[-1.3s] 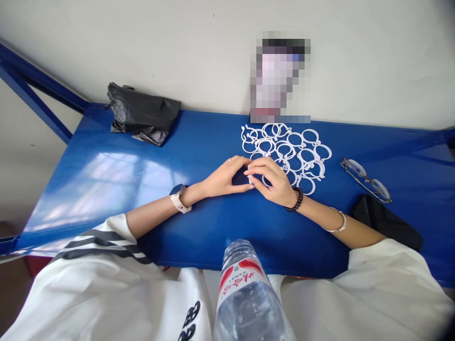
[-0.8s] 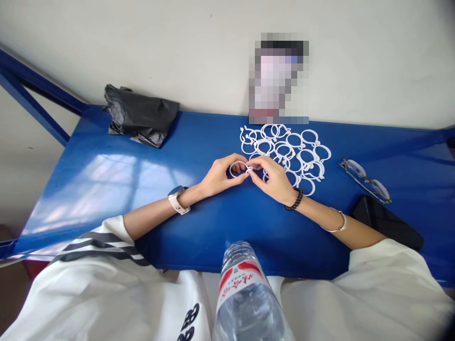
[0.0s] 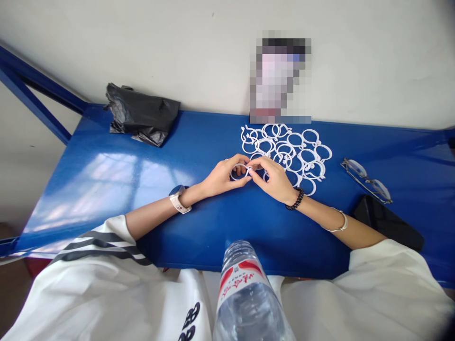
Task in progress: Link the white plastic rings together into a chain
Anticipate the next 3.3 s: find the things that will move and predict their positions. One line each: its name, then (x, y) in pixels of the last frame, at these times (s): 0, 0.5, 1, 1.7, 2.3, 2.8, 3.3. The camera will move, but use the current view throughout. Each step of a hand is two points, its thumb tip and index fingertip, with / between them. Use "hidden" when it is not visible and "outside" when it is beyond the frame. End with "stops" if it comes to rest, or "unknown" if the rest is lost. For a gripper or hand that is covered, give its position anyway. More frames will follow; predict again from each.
white plastic ring: (240, 170) (239, 171) (239, 171) (239, 170) (237, 174) (234, 172) (230, 169)
left hand: (252, 177)/(250, 166) (252, 177)/(251, 166) (252, 177)/(251, 166) (249, 174)/(250, 165) (247, 175)/(250, 167) (239, 170)/(248, 160) (235, 164)/(241, 154)
right hand: (250, 170)/(247, 169) (249, 171)/(247, 169) (249, 171)/(248, 173) (252, 169)/(248, 168) (254, 168)/(248, 170) (254, 168)/(248, 167) (263, 166)/(257, 168)

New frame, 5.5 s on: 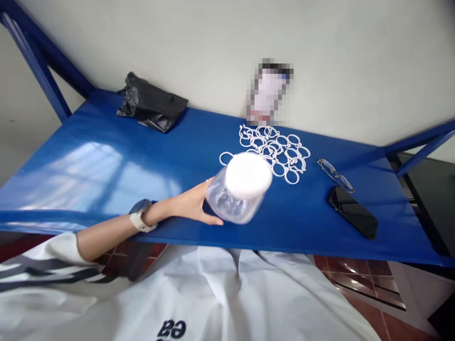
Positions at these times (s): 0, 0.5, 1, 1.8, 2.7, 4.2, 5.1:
clear plastic water bottle: hidden (233, 168) (159, 156) (136, 151) (128, 165) stops
white plastic ring: hidden hidden hidden (258, 164) (248, 198) (236, 204) (226, 197)
white plastic ring: hidden hidden hidden hidden hidden (251, 204) (263, 191)

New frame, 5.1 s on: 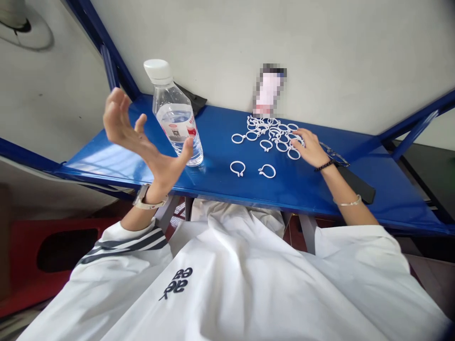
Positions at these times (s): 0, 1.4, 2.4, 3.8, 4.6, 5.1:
clear plastic water bottle: (177, 120) (177, 123) (187, 126) stops
white plastic ring: (237, 169) (237, 169) hidden (254, 179) (255, 184) (256, 185)
pile of white plastic rings: (275, 134) (275, 147) (281, 151) stops
right hand: (291, 140)/(290, 133) (245, 132)/(244, 126) (251, 186)/(248, 185) (248, 186)/(246, 172) (247, 193)/(249, 181) (247, 192)/(250, 183)

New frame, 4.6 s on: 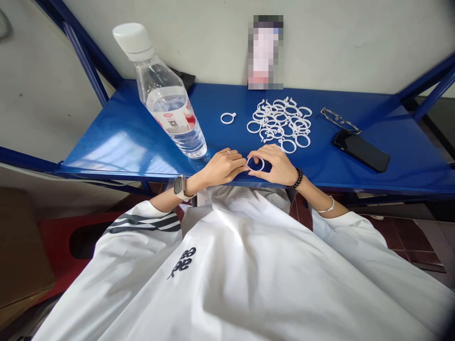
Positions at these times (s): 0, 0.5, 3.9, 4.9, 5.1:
white plastic ring: (255, 164) (257, 164) hidden (247, 120) (246, 121)
left hand: (249, 167)/(241, 170) (249, 167)/(241, 170) (266, 134)/(275, 123) (254, 99)/(259, 110) (252, 104)/(256, 114)

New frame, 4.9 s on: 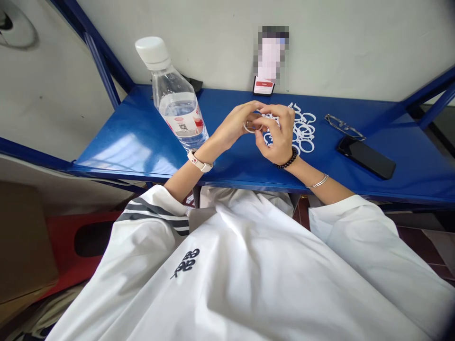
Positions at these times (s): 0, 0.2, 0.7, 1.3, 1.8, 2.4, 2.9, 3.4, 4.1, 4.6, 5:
white plastic ring: (252, 125) (252, 126) (249, 125) (250, 133) (249, 134) (267, 118) (266, 119) (267, 121) (272, 117) stops
left hand: (260, 105)/(265, 115) (258, 109)/(261, 119) (257, 106)/(256, 117) (263, 109)/(252, 123) (264, 100)/(256, 122) (270, 102)/(255, 125) (280, 118)/(262, 130) (282, 120)/(259, 131) (281, 125)/(270, 122) stops
right hand: (256, 128)/(251, 122) (259, 125)/(255, 110) (257, 127)/(253, 112) (256, 129)/(251, 125) (251, 133)/(247, 131) (265, 123)/(267, 118) (268, 120)/(264, 113) (268, 122)/(262, 119) (273, 118)/(269, 113) stops

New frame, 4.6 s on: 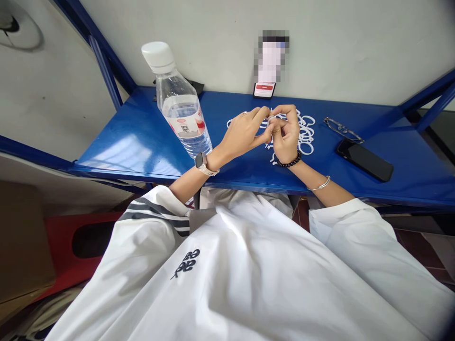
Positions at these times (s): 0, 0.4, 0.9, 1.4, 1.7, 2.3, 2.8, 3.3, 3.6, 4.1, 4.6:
white plastic ring: (272, 119) (272, 119) (270, 120) (269, 118) (269, 116) (269, 115) (269, 116) (270, 118) (268, 115) (262, 123) hidden
left hand: (280, 129)/(268, 125) (280, 128)/(267, 125) (278, 123)/(263, 126) (272, 120)/(265, 122) (272, 120)/(264, 123) (270, 120)/(262, 124) (271, 124)/(264, 125) (271, 120)/(265, 122) (268, 117)/(262, 123) (261, 126)/(254, 129) (248, 149)/(244, 142)
right hand: (270, 120)/(268, 117) (271, 120)/(268, 117) (272, 117)/(264, 117) (271, 115)/(272, 120) (268, 113)/(274, 121) (269, 114)/(272, 122) (269, 113)/(270, 122) (270, 111)/(265, 119) (266, 115)/(265, 118) (258, 125)/(258, 125) (261, 147)/(261, 141)

